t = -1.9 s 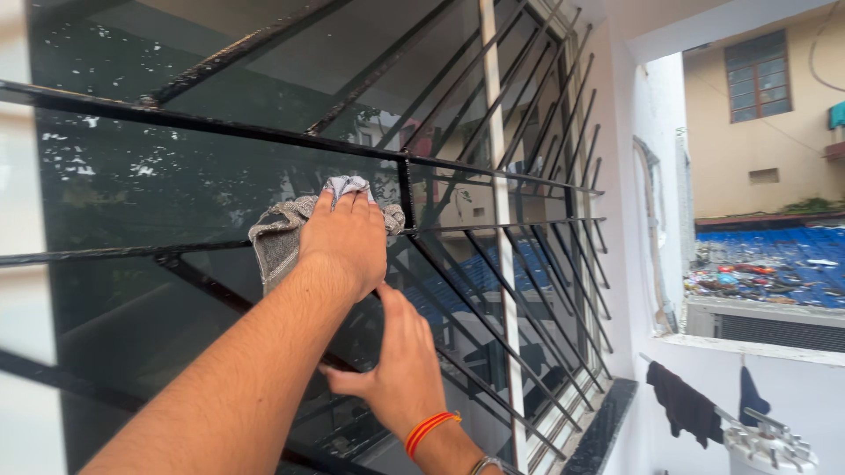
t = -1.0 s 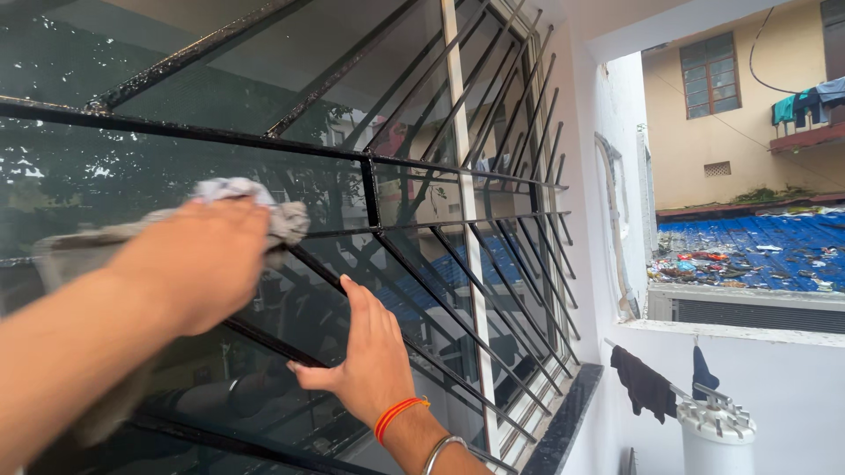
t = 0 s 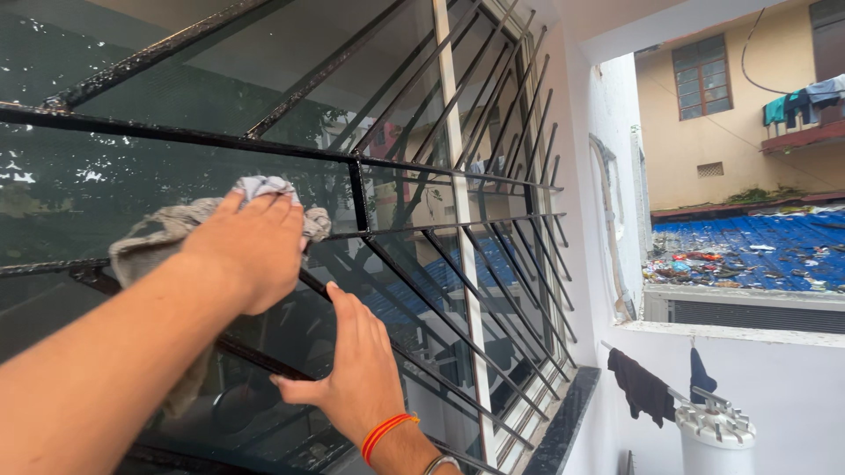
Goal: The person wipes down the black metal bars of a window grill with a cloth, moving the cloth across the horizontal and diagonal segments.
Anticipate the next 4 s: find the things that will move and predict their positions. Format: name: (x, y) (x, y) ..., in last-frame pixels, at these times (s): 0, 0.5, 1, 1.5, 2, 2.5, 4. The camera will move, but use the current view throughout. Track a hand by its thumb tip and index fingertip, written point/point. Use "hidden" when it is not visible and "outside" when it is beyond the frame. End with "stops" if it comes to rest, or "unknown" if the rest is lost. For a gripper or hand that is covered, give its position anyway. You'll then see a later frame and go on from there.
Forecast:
grey cleaning cloth: (224, 235) (262, 238) (179, 238) (138, 227) (226, 233) (282, 230) (277, 230)
left hand: (292, 244)/(293, 201) (311, 257)/(318, 207) (202, 266)/(217, 212) (170, 256)/(179, 208) (298, 243)/(298, 206) (324, 258)/(329, 213) (330, 253)/(331, 209)

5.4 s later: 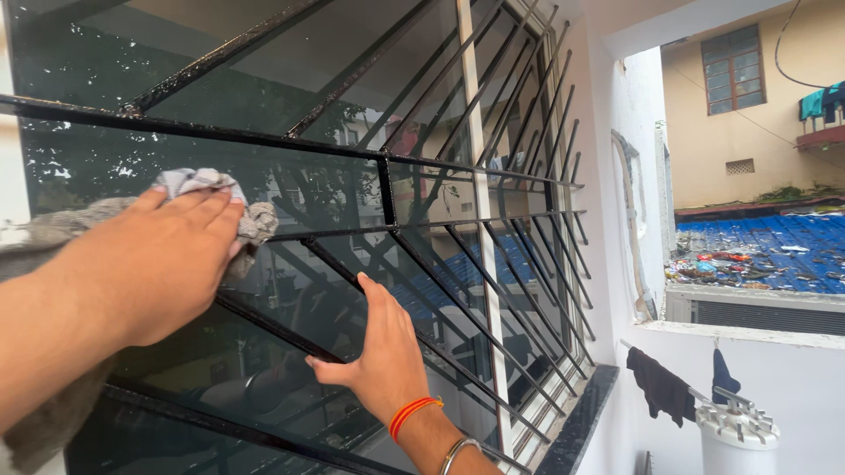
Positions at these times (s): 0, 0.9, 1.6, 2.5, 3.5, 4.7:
grey cleaning cloth: (165, 227) (327, 219) (265, 232) (227, 236) (277, 236) (301, 219)
left hand: (221, 253)/(229, 203) (373, 234)/(371, 196) (302, 252)/(316, 205) (288, 229)/(298, 198) (326, 241)/(327, 214) (356, 219)/(346, 192)

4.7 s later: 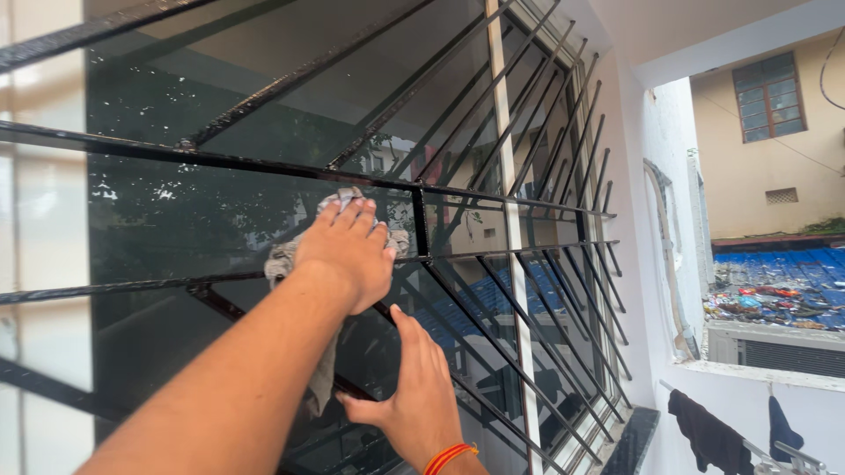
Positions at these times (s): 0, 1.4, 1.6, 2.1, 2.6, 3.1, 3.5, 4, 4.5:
grey cleaning cloth: (333, 248) (169, 278) (184, 270) (309, 255) (358, 252) (285, 268) (203, 265) (264, 259) (332, 255)
left hand: (388, 249)/(378, 220) (244, 282)/(247, 229) (265, 273)/(265, 224) (370, 258)/(358, 225) (411, 260)/(399, 231) (349, 268)/(343, 236) (252, 284)/(263, 231) (328, 267)/(324, 228) (388, 263)/(380, 233)

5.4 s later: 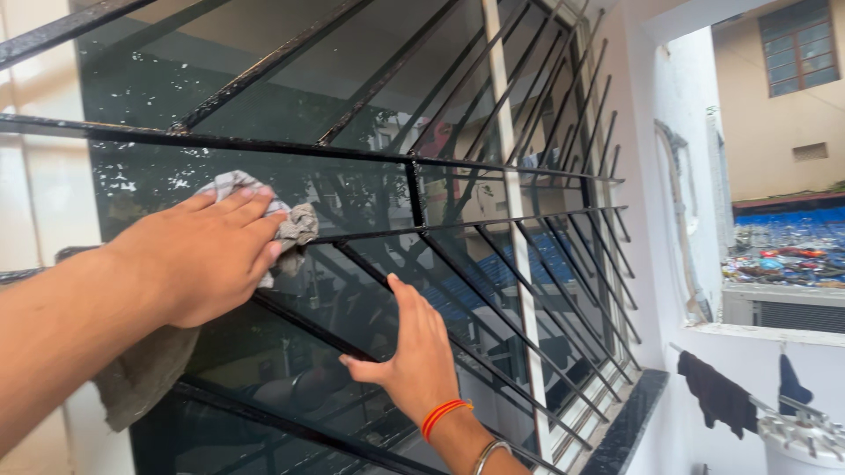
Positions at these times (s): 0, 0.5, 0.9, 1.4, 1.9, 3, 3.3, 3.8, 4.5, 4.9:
grey cleaning cloth: (214, 245) (280, 235) (367, 219) (355, 223) (223, 243) (368, 224) (350, 229) (248, 248) (262, 243) (354, 232)
left hand: (268, 251)/(274, 211) (343, 230)/(336, 198) (414, 223)/(405, 197) (401, 227)/(390, 204) (282, 246)/(282, 208) (414, 235)/(403, 210) (396, 233)/(388, 208) (300, 246)/(302, 212) (329, 243)/(324, 212) (404, 236)/(397, 215)

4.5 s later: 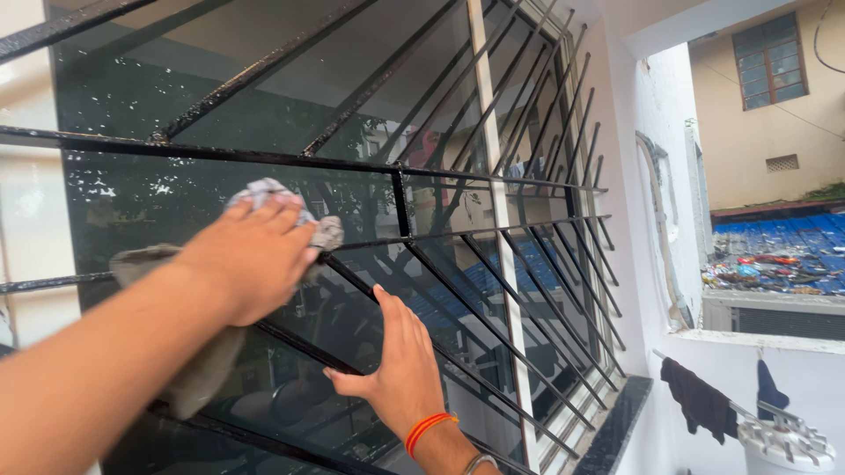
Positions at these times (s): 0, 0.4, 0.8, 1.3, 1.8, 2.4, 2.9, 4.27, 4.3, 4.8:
grey cleaning cloth: (238, 253) (336, 240) (326, 248) (219, 260) (217, 247) (340, 243) (270, 256) (325, 248) (324, 248) (257, 256)
left hand: (308, 252)/(304, 221) (388, 244)/(381, 223) (375, 248)/(369, 227) (258, 268)/(265, 231) (260, 277)/(283, 225) (387, 249)/(383, 225) (322, 261)/(323, 228) (376, 254)/(376, 233) (376, 255)/(375, 234) (301, 262)/(307, 229)

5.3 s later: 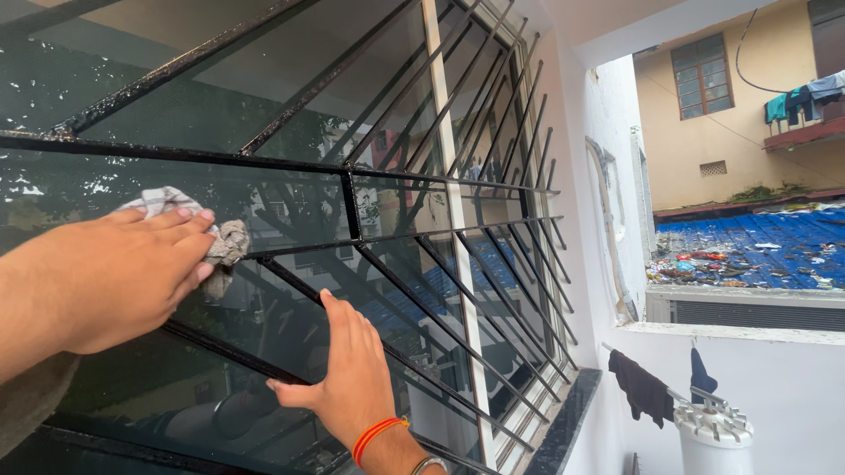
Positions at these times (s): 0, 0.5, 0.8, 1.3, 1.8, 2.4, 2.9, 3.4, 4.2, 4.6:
grey cleaning cloth: (148, 253) (250, 249) (290, 244) (230, 258) (126, 260) (166, 244) (141, 254) (53, 264) (286, 241) (287, 244)
left hand: (197, 275)/(199, 232) (312, 254)/(309, 229) (346, 250)/(340, 231) (288, 254)/(286, 232) (158, 283)/(179, 235) (232, 259)/(254, 221) (195, 247)/(225, 223) (121, 242)/(166, 226) (300, 227)/(312, 221) (298, 229)/(315, 223)
right hand: (274, 388)/(331, 291) (276, 389)/(329, 295) (281, 386)/(333, 294) (280, 389)/(333, 290) (281, 389)/(335, 292) (282, 386)/(338, 290) (289, 392)/(344, 296) stops

